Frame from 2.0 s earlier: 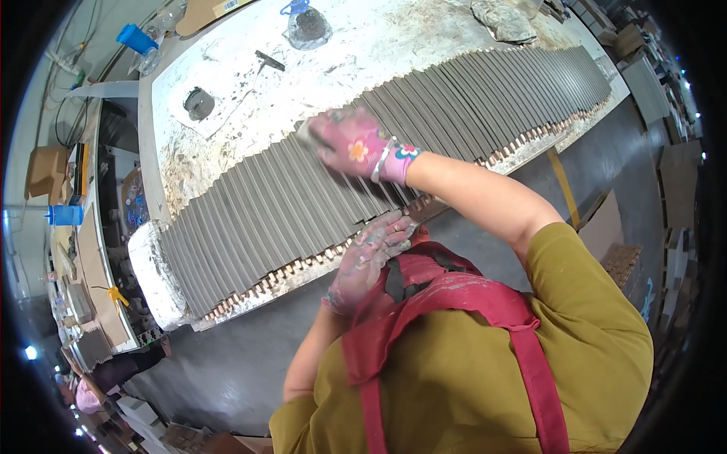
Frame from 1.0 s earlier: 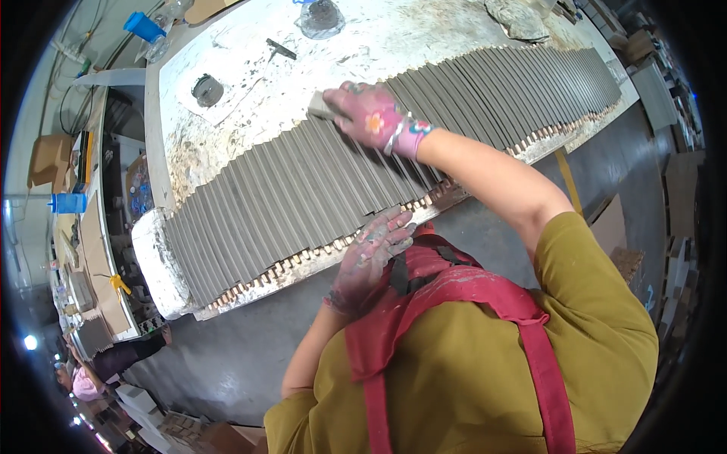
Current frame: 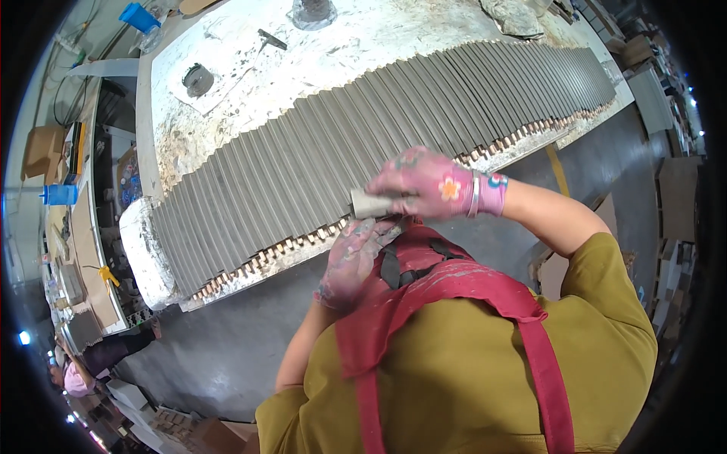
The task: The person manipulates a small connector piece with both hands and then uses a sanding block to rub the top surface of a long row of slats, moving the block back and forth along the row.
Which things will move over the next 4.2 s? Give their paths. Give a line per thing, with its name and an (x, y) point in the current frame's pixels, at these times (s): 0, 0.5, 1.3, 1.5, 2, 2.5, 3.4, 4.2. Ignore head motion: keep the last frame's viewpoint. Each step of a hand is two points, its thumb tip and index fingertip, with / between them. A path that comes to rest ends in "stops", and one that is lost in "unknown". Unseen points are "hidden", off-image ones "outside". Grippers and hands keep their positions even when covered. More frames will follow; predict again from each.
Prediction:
grey sanding block: (368, 203) (361, 140) (388, 180) (359, 180) (378, 168) (385, 194) (329, 96) (220, 62)
left hand: (364, 227)/(381, 204) (376, 224)/(392, 201) (380, 226)/(395, 197) (378, 226)/(391, 199) (412, 216)/(419, 195) (412, 220)/(416, 193) (161, 126)/(166, 120) (180, 74)/(181, 70)
right hand: (390, 197)/(369, 176) (385, 148)/(369, 126) (411, 186)/(393, 164) (391, 191)/(371, 168) (406, 181)/(390, 160) (408, 196)/(391, 176) (351, 94)/(335, 94) (223, 68)/(233, 55)

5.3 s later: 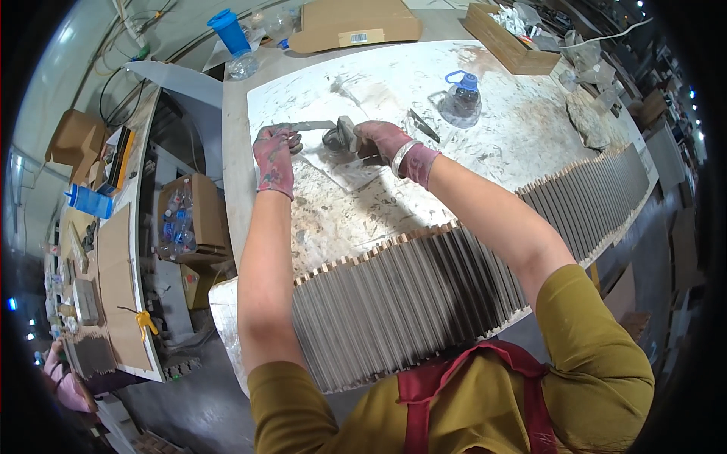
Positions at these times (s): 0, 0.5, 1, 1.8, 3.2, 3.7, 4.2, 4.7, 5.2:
grey sanding block: (348, 133) (345, 135) (349, 136) (351, 123) (363, 146) (527, 203) (472, 205) (448, 243) (443, 297)
metal putty knife: (310, 126) (320, 134) (333, 141) (337, 138) (331, 132) (336, 151) stops
left hand: (283, 130)/(284, 128) (294, 151)/(301, 145) (313, 155)/(324, 148) (321, 138)/(320, 132) (316, 138)/(317, 121) (310, 201)/(314, 197) (503, 338)/(502, 327) (497, 342)/(497, 332) (487, 345)/(484, 331)
right hand: (352, 128)/(348, 136) (358, 132)/(347, 143) (361, 132)/(349, 143) (368, 121)/(358, 132) (380, 147)/(370, 141) (546, 207)/(529, 202) (479, 221)/(478, 204) (454, 271)/(450, 254) (462, 304)/(455, 292)

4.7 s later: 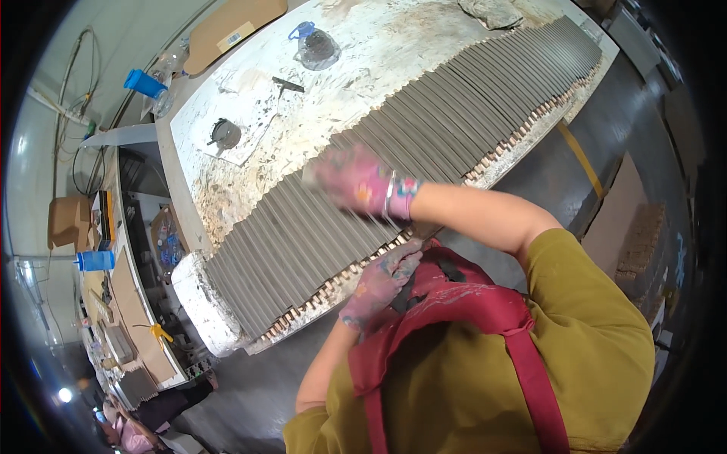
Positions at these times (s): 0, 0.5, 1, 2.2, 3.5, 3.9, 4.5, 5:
grey sanding block: (314, 175) (322, 225) (352, 241) (297, 175) (259, 229) (259, 222) (334, 284) (297, 203)
left hand: (413, 261)/(417, 250) (408, 266)/(406, 253) (413, 266)/(407, 248) (379, 276)/(381, 261) (361, 296)/(361, 283) (358, 294)/(357, 278) stops
right hand: (330, 198)/(322, 184) (349, 228)/(334, 217) (380, 236)/(362, 218) (310, 190)/(303, 179) (280, 238)/(269, 229) (279, 238)/(270, 227) (358, 281)/(335, 266) (319, 231)/(303, 214)

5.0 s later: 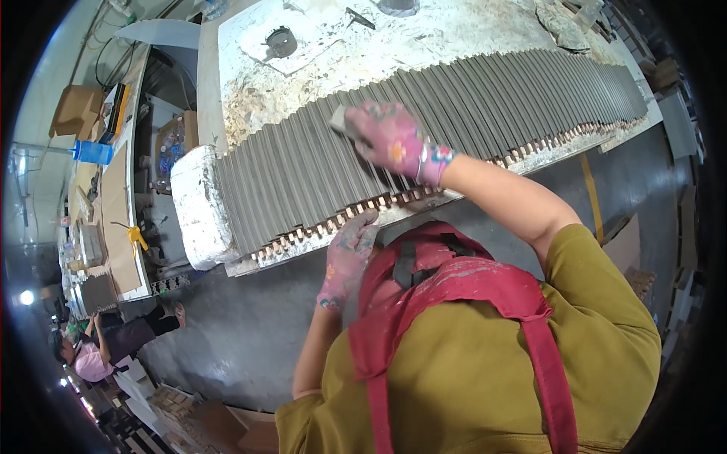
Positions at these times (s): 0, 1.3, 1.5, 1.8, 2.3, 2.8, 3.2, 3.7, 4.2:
grey sanding block: (342, 120) (275, 193) (285, 119) (272, 123) (243, 184) (233, 150) (223, 158) (238, 221) (249, 267)
left hand: (374, 231)/(371, 216) (344, 250)/(345, 236) (338, 252)/(340, 237) (328, 254)/(333, 240) (320, 257)/(325, 242) (312, 261)/(318, 245) (311, 263)/(316, 245) (308, 266)/(310, 255) (311, 268)/(310, 257)
right hand: (355, 156)/(344, 133) (294, 191)/(284, 178) (294, 144)/(286, 131) (279, 152)/(270, 133) (259, 190)/(248, 173) (246, 170)/(239, 152) (240, 177)/(226, 161) (263, 237)/(235, 218) (271, 266)/(247, 251)

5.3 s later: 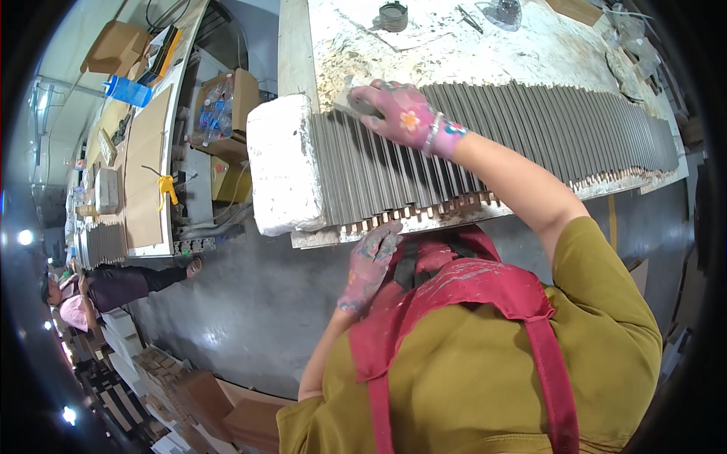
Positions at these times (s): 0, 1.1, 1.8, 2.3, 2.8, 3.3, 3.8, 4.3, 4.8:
grey sanding block: (352, 100) (349, 218) (374, 218) (410, 146) (406, 180) (388, 134) (383, 147) (401, 131) (437, 130)
left hand: (394, 238)/(396, 226) (386, 249)/(390, 235) (385, 246)/(384, 233) (417, 241)/(421, 230) (426, 242)/(422, 223) (433, 236)/(425, 218) (430, 234)/(430, 220) stops
right hand: (363, 127)/(353, 107) (380, 228)/(359, 209) (401, 225)/(383, 203) (427, 177)/(420, 152) (431, 203)/(415, 177) (407, 153)/(399, 135) (399, 153)/(392, 136) (421, 146)/(411, 123) (454, 160)/(451, 143)

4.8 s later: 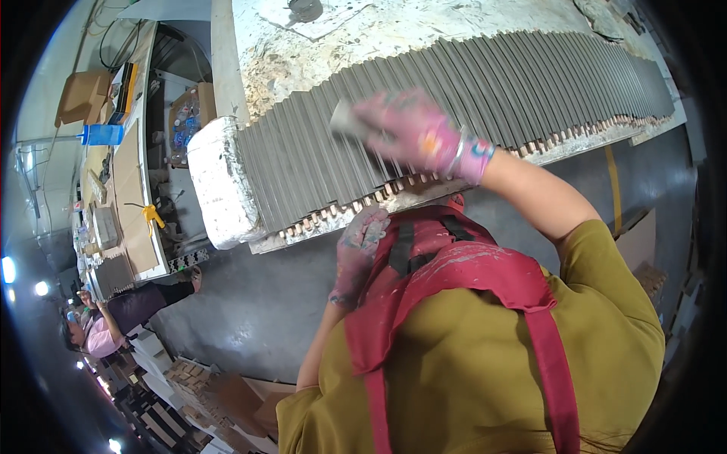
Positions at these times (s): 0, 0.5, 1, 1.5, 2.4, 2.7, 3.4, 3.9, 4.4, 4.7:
grey sanding block: (346, 119) (369, 164) (306, 249) (278, 213) (430, 145) (436, 142) (484, 96) (479, 163) (524, 102) (534, 133)
left hand: (378, 225)/(377, 211) (383, 225)/(378, 209) (327, 244)/(317, 229) (332, 249)/(325, 235) (446, 211)/(448, 200) (445, 208)/(447, 198) (471, 198)/(468, 183) (480, 194)/(475, 177) (515, 190)/(508, 171) (527, 185)/(522, 167)
right hand: (371, 147)/(365, 130) (400, 189)/(377, 163) (332, 244)/(313, 234) (308, 234)/(292, 222) (454, 177)/(443, 147) (462, 175)/(452, 149) (499, 135)/(493, 108) (502, 177)/(490, 155) (536, 133)/(533, 109) (550, 143)/(548, 121)

